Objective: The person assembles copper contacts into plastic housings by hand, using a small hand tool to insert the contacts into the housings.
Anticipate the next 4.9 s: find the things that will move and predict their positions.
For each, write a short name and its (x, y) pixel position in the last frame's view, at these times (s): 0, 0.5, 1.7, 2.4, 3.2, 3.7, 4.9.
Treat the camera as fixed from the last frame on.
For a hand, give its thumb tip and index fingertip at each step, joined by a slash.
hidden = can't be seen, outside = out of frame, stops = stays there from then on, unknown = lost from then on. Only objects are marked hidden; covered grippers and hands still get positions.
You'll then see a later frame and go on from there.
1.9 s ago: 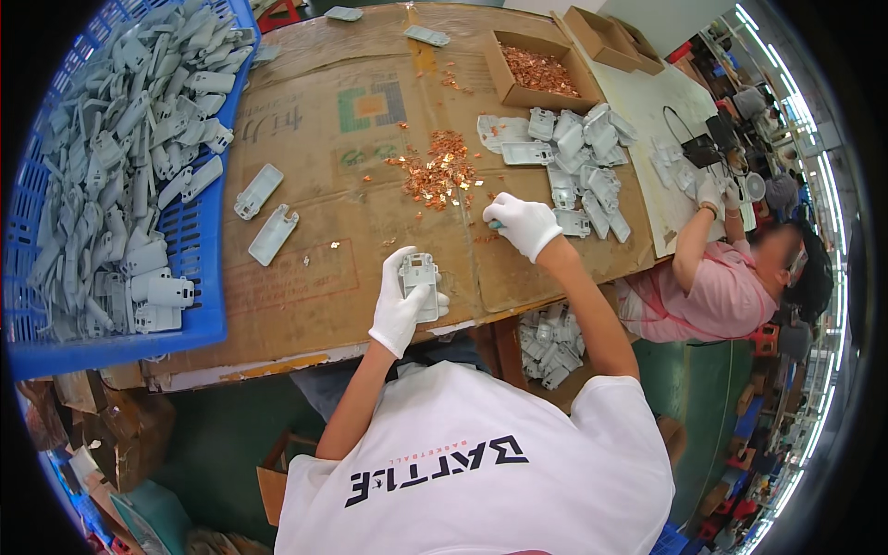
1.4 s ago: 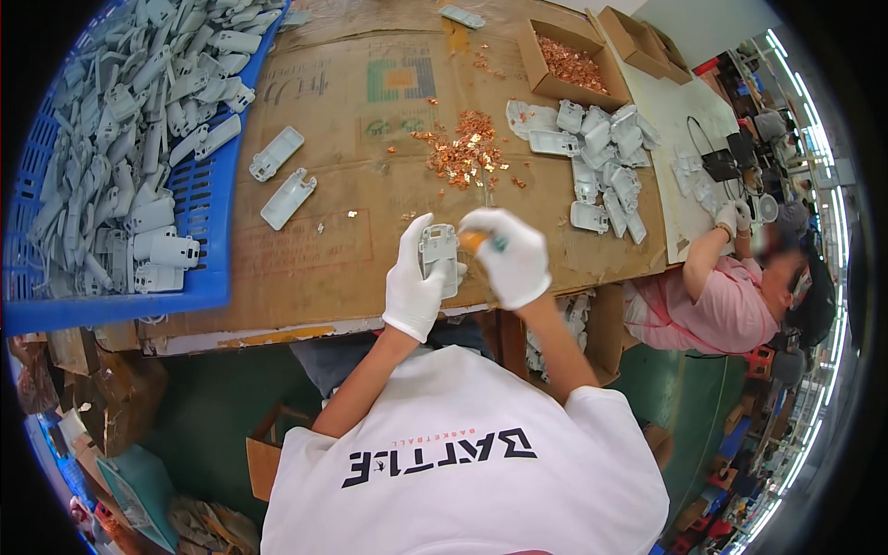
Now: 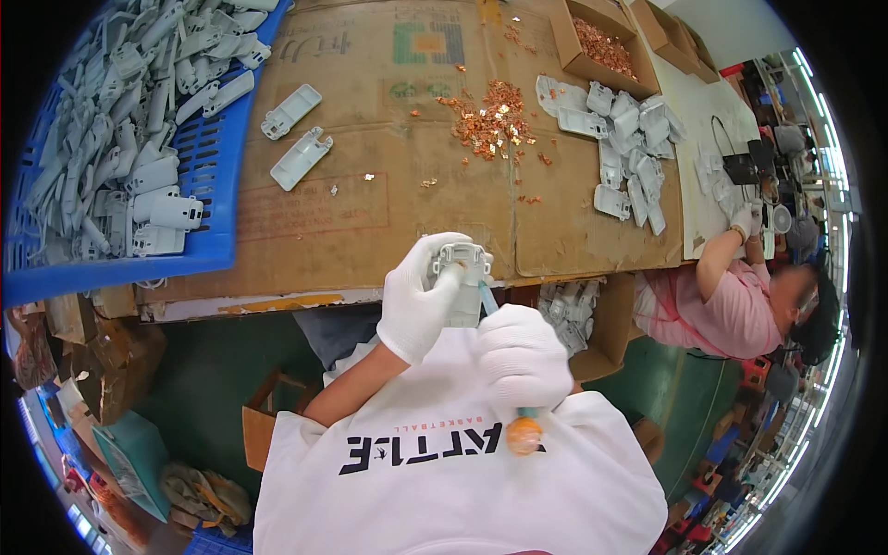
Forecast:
teal hand tool with orange end: (509, 364) (505, 369) (490, 362) (499, 336) (497, 279) hidden (541, 211)
grey plastic housing: (461, 277) (474, 286) (478, 288) (476, 272) (547, 222) (681, 197) (699, 197)
grey plastic housing: (637, 201) (637, 201) (637, 201) (637, 201) (637, 201) (637, 201) (532, 180)
left hand: (459, 269)/(465, 244) (462, 283)/(471, 258) (455, 300)/(472, 261) (458, 281)/(474, 248) (507, 235)/(514, 209) (496, 254)/(502, 237) (468, 245)/(472, 214)
right hand: (498, 431)/(510, 387) (520, 405)/(498, 396) (504, 405)/(496, 395) (517, 381)/(503, 380) (499, 274)/(509, 254) (663, 196)/(674, 198) (537, 212)/(543, 202)

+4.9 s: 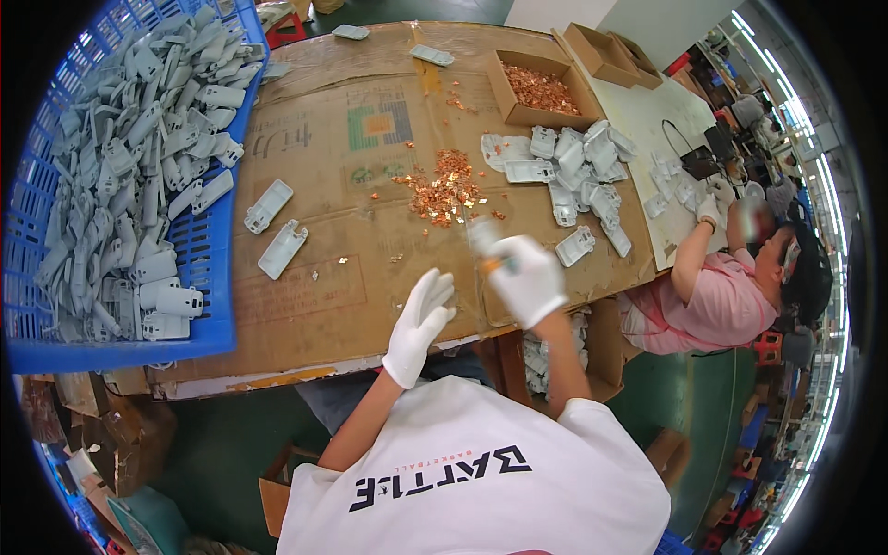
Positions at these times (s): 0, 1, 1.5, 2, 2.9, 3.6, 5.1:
teal hand tool with orange end: (501, 264) (462, 217) (425, 298) (437, 303) (455, 399) (464, 400) (461, 411)
grey plastic housing: (486, 239) (405, 302) (401, 297) (411, 307) (426, 336) (429, 342) (432, 349)
left hand: (438, 308)/(440, 279) (409, 307)/(391, 264) (407, 304)/(384, 264) (412, 319)/(405, 289) (421, 336)/(431, 311) (422, 354)/(432, 321) (430, 358)/(439, 321)
right hand: (497, 266)/(502, 255) (470, 221)/(468, 212) (419, 297)/(413, 284) (420, 307)/(429, 284) (483, 425)/(458, 428) (489, 434)/(471, 434) (478, 468)/(477, 440)

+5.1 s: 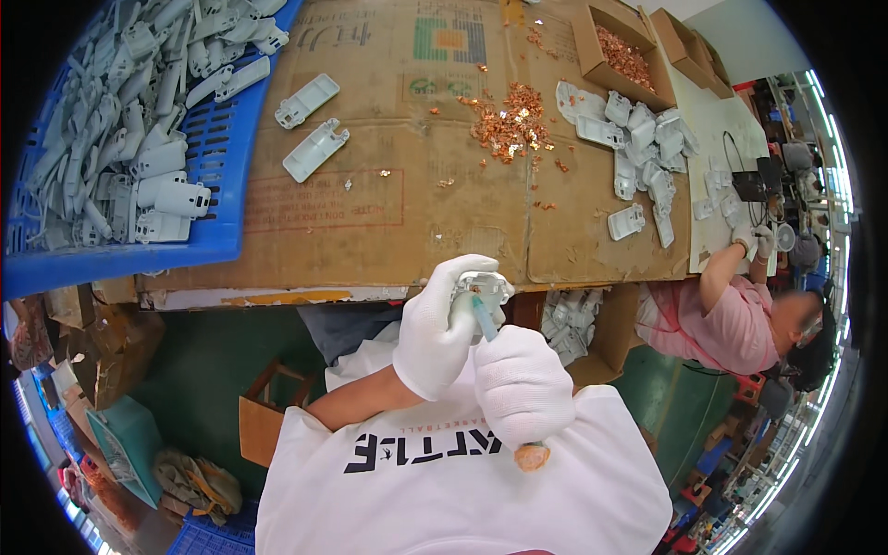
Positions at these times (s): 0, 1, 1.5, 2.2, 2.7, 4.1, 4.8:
teal hand tool with orange end: (505, 375) (481, 307) (582, 242) (617, 174) (632, 140) (550, 159) (552, 153)
grey plastic housing: (481, 296) (436, 236) (585, 216) hidden hidden hidden hidden
left hand: (467, 303)/(487, 265) (436, 232)/(436, 195) (482, 244)/(482, 201) (417, 237)/(429, 235) (424, 234)/(435, 232) (459, 224)/(454, 190) (465, 219)/(462, 190)
right hand: (518, 446)/(512, 409) (440, 321)/(445, 297) (578, 239)/(591, 233) (677, 172)/(683, 169) (630, 142)/(638, 135) (555, 161)/(552, 153) (556, 166)/(557, 156)

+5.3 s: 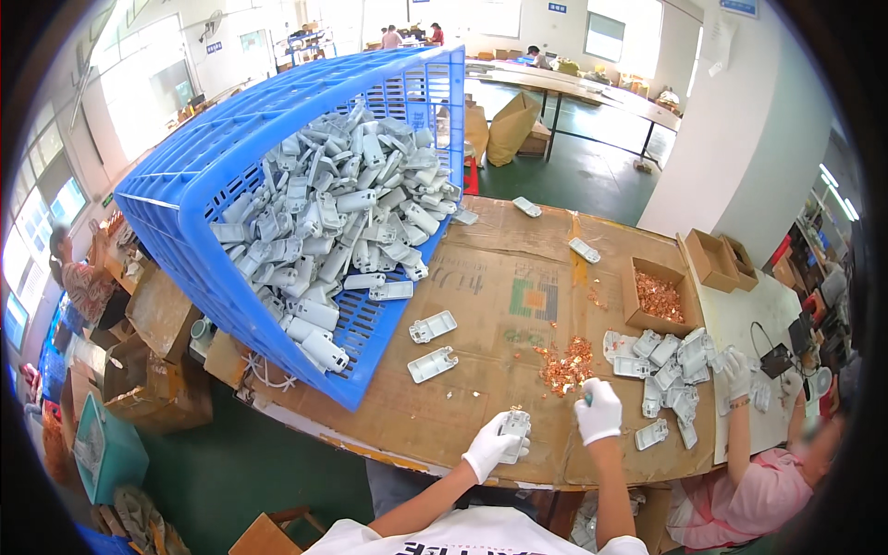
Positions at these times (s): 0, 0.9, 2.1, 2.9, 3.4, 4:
teal hand tool with orange end: (587, 398) (514, 439) (521, 430) (523, 444) (521, 461) (522, 534)
grey plastic housing: (513, 434) (512, 426) (511, 427) (513, 442) (503, 452) (511, 474)
left hand: (518, 436)/(522, 418) (510, 439)/(513, 416) (507, 436)/(511, 414) (508, 451)/(511, 426) (501, 450)/(502, 439) (506, 469)/(516, 451)
right hand: (583, 398)/(585, 392) (512, 438)/(512, 428) (516, 432)/(522, 422) (514, 446)/(515, 432) (517, 462)/(518, 438) outside/(514, 547)

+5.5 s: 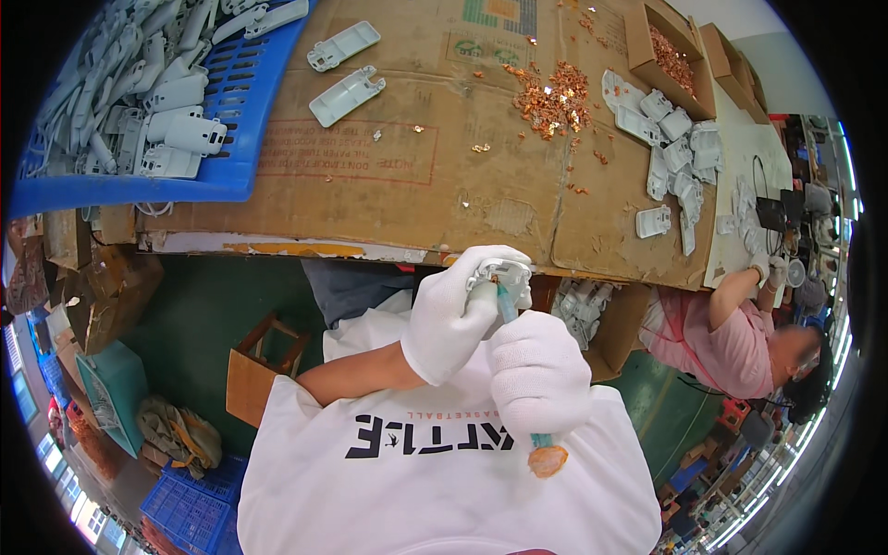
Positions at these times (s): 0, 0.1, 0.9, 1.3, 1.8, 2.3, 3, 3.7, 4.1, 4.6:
teal hand tool with orange end: (526, 375) (530, 374) (542, 376) (524, 371) (544, 367) (474, 278) hidden hidden hidden (600, 155)
grey plastic housing: (502, 283) (504, 284) (513, 287) (511, 278) (483, 256) (450, 211) (716, 200) hidden hidden hidden
grey plastic housing: hidden hidden hidden hidden hidden hidden hidden hidden (670, 161) (472, 185)
left hand: (483, 289)/(518, 259) (484, 292)/(519, 262) (493, 293)/(523, 264) (489, 288)/(522, 257) (472, 266)/(501, 236) (445, 196)/(448, 158) (443, 225)/(453, 198) (415, 236)/(428, 217) (454, 220)/(460, 190) (471, 199)/(476, 170)
right hand: (506, 413)/(518, 406) (535, 408)/(520, 409) (557, 398)/(538, 405) (543, 391)/(513, 401) (549, 404)/(531, 387) (457, 279)/(460, 255) (699, 202)/(705, 200) (712, 176)/(711, 173) (659, 178)/(659, 164) (596, 154)/(597, 136)

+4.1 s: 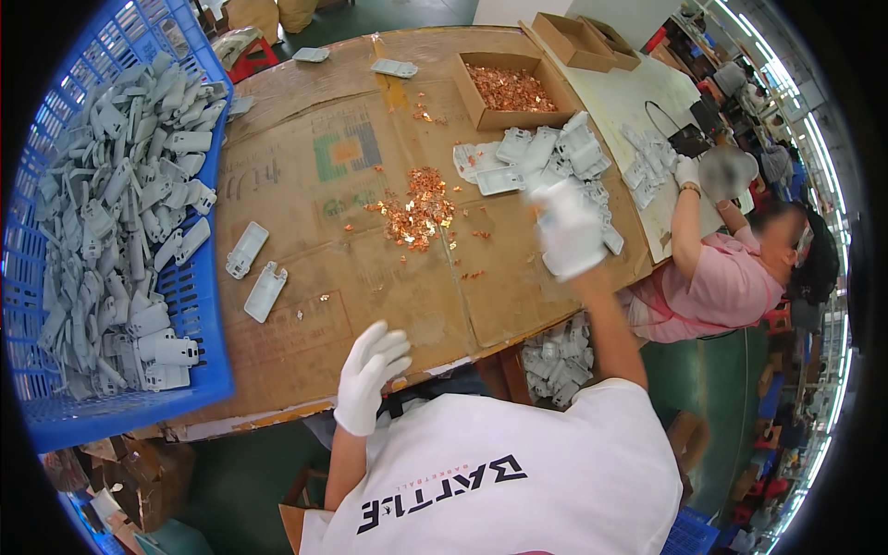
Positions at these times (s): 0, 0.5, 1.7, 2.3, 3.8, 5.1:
teal hand tool with orange end: hidden (479, 232) (406, 324) (425, 337) (465, 428) (451, 455)
grey plastic housing: (545, 191) (392, 314) (393, 317) (409, 342) (409, 349) (423, 395)
left hand: (381, 355)/(382, 325) (396, 327)/(390, 300) (404, 323)/(389, 297) (418, 349)/(414, 335) (399, 349)/(403, 340) (412, 400)/(423, 384)
right hand: (545, 214)/(536, 202) (478, 232)/(467, 219) (407, 321)/(391, 312) (423, 340)/(409, 325) (427, 428)/(443, 414) (466, 485)/(460, 480)

